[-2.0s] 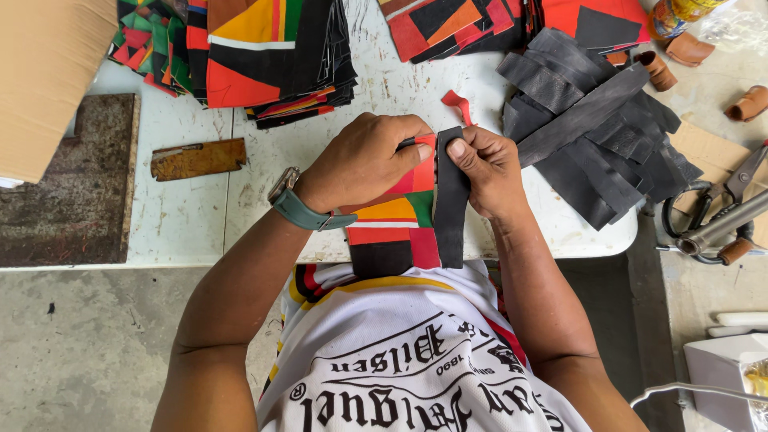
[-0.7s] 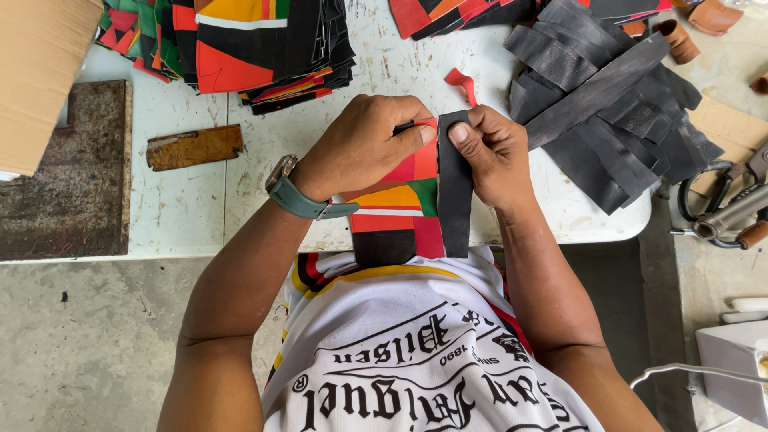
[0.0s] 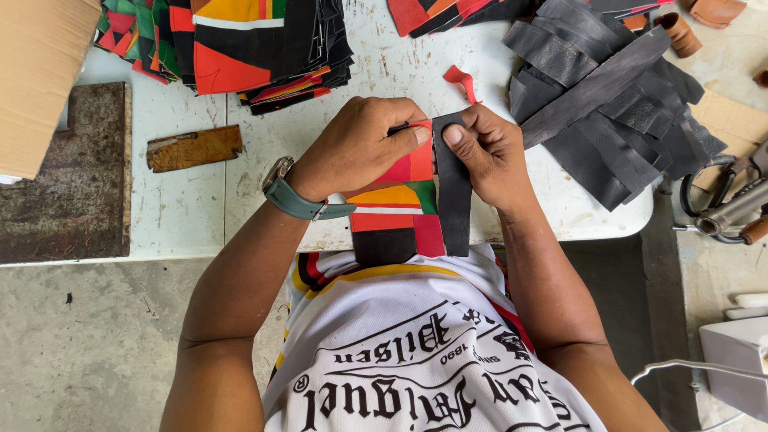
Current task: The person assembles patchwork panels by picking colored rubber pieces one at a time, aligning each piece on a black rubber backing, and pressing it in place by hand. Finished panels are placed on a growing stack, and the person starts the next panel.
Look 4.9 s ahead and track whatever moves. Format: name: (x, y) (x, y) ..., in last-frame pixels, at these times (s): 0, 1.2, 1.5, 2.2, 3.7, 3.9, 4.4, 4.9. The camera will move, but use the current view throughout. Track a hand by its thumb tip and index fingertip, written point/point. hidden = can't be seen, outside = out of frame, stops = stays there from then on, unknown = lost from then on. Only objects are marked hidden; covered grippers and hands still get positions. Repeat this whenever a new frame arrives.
multicolored patchwork panel: (391, 192) (392, 191) (392, 191) (391, 188) (478, 28) outside (434, 58) (414, 71)
black rubber strip: (452, 185) (453, 188) (452, 188) (454, 181) (565, 80) (586, 19) (530, 78) (509, 90)
left hand: (427, 135)/(422, 130) (428, 133)/(421, 130) (425, 138)/(419, 131) (420, 148)/(428, 108) (449, 113)/(452, 82) (422, 102)/(419, 64) (455, 122)/(451, 89) (448, 117)/(446, 105)
right hand: (450, 128)/(453, 140) (444, 135)/(454, 144) (439, 137)/(451, 141) (441, 137)/(446, 127) (512, 131)/(537, 105) (556, 106)/(553, 85) (481, 150)/(502, 81) (473, 146)/(485, 88)

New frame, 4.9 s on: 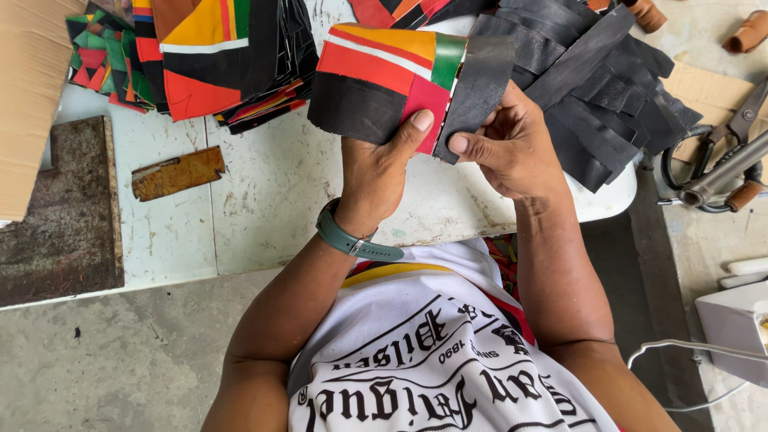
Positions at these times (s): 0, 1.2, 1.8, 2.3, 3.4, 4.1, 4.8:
multicolored patchwork panel: (386, 74) (386, 80) (384, 78) (377, 81) (372, 149) (367, 159) (365, 160)
black rubber strip: (480, 82) (479, 83) (475, 86) (464, 92) (442, 150) (427, 143) (422, 153)
left hand: (424, 115)/(421, 104) (425, 116)/(420, 95) (428, 125)/(420, 107) (418, 111)/(410, 87) (409, 244)/(410, 206) (416, 180)/(416, 162) (411, 179)/(408, 129)
right hand: (452, 140)/(457, 82) (444, 140)/(456, 84) (435, 142)/(452, 86) (440, 122)/(444, 100) (437, 176)/(437, 151) (419, 143)/(432, 105) (431, 156)/(413, 123)

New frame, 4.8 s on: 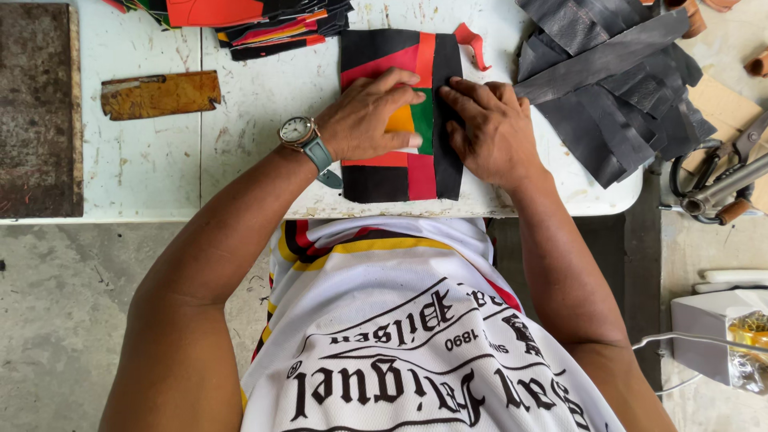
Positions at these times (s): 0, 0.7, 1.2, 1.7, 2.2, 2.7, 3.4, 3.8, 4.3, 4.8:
left hand: (423, 145)/(428, 91) (422, 146)/(431, 125) (415, 159)/(424, 133) (412, 161)/(419, 127) (412, 160)/(417, 128) (416, 154)/(425, 118) (422, 152)/(427, 120) (429, 150)/(437, 98) (434, 144)/(442, 88) (439, 137)/(441, 94)
right hand: (447, 125)/(436, 85) (432, 122)/(432, 88) (444, 149)/(433, 126) (442, 175)/(429, 135) (433, 167)/(438, 130) (436, 146)/(426, 124) (434, 169)/(430, 135) (438, 147)/(439, 86) (437, 139)/(436, 96) (426, 145)/(434, 97)

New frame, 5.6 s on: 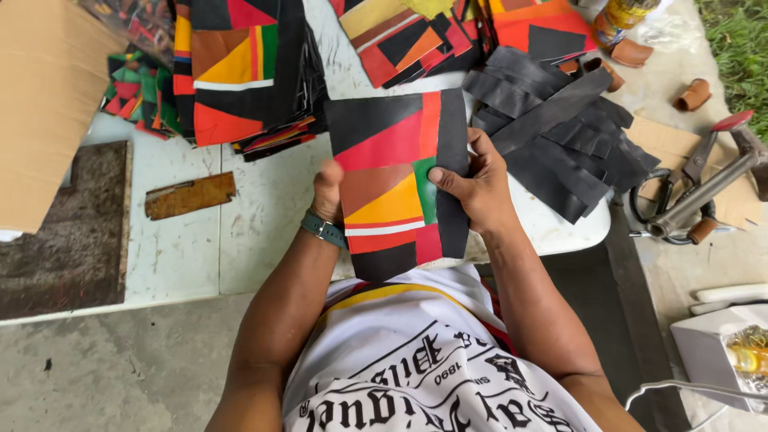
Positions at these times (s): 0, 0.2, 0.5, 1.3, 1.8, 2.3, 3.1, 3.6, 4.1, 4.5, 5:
multicolored patchwork panel: (388, 186) (422, 185) (415, 187) (429, 172) (426, 167) (414, 159) (426, 162) (422, 160) (424, 159) (425, 166) (413, 183)
black rubber strip: (452, 175) (466, 172) (482, 175) (478, 174) (475, 157) (477, 154) (489, 165) (485, 162) (482, 160) (474, 169) (469, 190)
left hand: (325, 153)/(397, 115) (438, 172)/(439, 132) (418, 178)/(444, 145) (450, 161)/(444, 140) (444, 168)/(430, 114) (420, 206)/(434, 158) (441, 198)/(443, 171) (442, 199)/(437, 170) (439, 200)/(431, 163) (436, 199)/(424, 165) (423, 196)/(422, 174)
right hand: (428, 171)/(445, 139) (441, 166)/(460, 138) (472, 154)/(477, 155) (467, 156)/(464, 146) (467, 162)/(466, 160) (471, 151)/(465, 141) (463, 200)/(459, 186) (462, 204)/(457, 189) (454, 206)/(453, 191) (445, 205)/(439, 191) (453, 203)/(444, 185)

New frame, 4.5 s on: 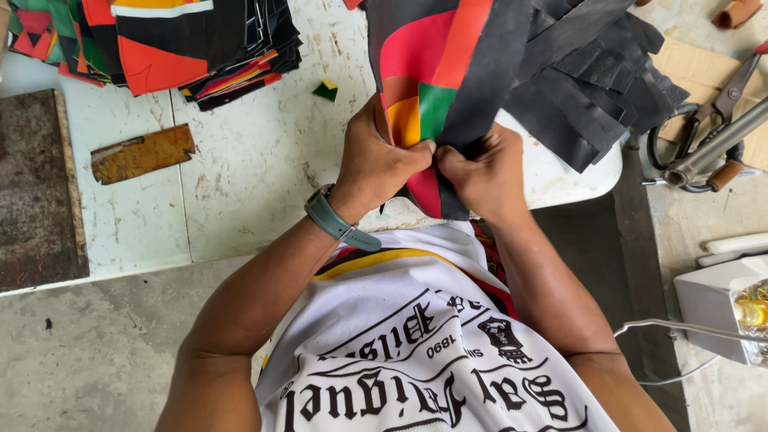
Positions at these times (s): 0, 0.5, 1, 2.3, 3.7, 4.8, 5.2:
multicolored patchwork panel: (415, 106) (402, 127) (382, 152) (202, 191) (352, 151) stops
black rubber strip: (472, 108) (467, 134) (442, 159) (267, 139) (413, 148) stops
small green and yellow rubber scrap: (325, 90) (325, 90) (325, 90) (325, 90) (408, 73) (413, 67) (407, 92)
left hand: (428, 145)/(413, 105) (413, 143)/(412, 116) (385, 132)/(402, 84) (196, 166)/(169, 117) (411, 144)/(397, 63) (419, 146)/(404, 65) (419, 145)/(405, 78)
right hand: (438, 151)/(431, 135) (447, 149)/(437, 128) (436, 160)/(425, 138) (378, 114)/(380, 84) (405, 65)/(393, 43) (402, 63)/(413, 46) (390, 70)/(396, 49)

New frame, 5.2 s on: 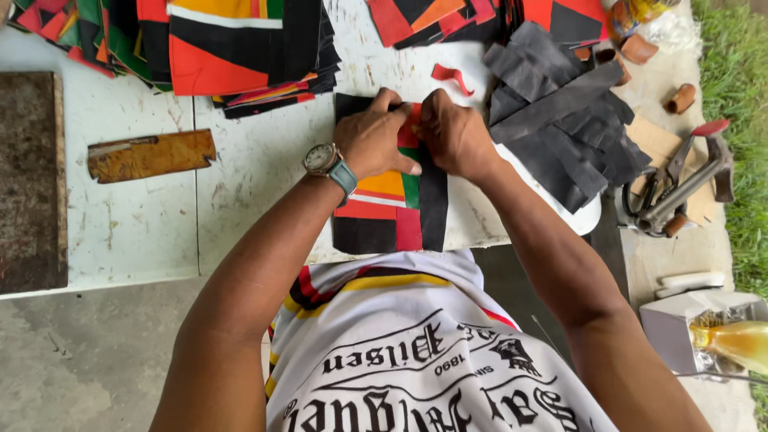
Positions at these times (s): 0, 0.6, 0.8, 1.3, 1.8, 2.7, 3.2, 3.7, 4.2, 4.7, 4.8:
small green and yellow rubber scrap: (419, 127) (411, 130) (411, 140) (411, 128) (463, 61) (403, 134) (404, 127) (405, 125) (402, 133) (427, 76) (443, 72)
left hand: (422, 175)/(412, 114) (418, 176)/(414, 107) (418, 174)/(410, 109) (417, 173)/(409, 103) (417, 172)/(423, 110) (417, 169)/(400, 104) (418, 170)/(402, 107) (419, 170)/(404, 101) (421, 168)/(403, 94) (418, 166)/(420, 107) (417, 167)/(421, 124)
right hand: (404, 105)/(413, 88) (406, 119)/(410, 98) (403, 121)/(410, 105) (404, 124)/(406, 107) (448, 60)/(453, 41) (403, 122)/(400, 99) (406, 127)/(400, 102) (404, 126)/(398, 99) (408, 106)/(412, 88) (415, 69)/(430, 50) (428, 63)/(451, 49)

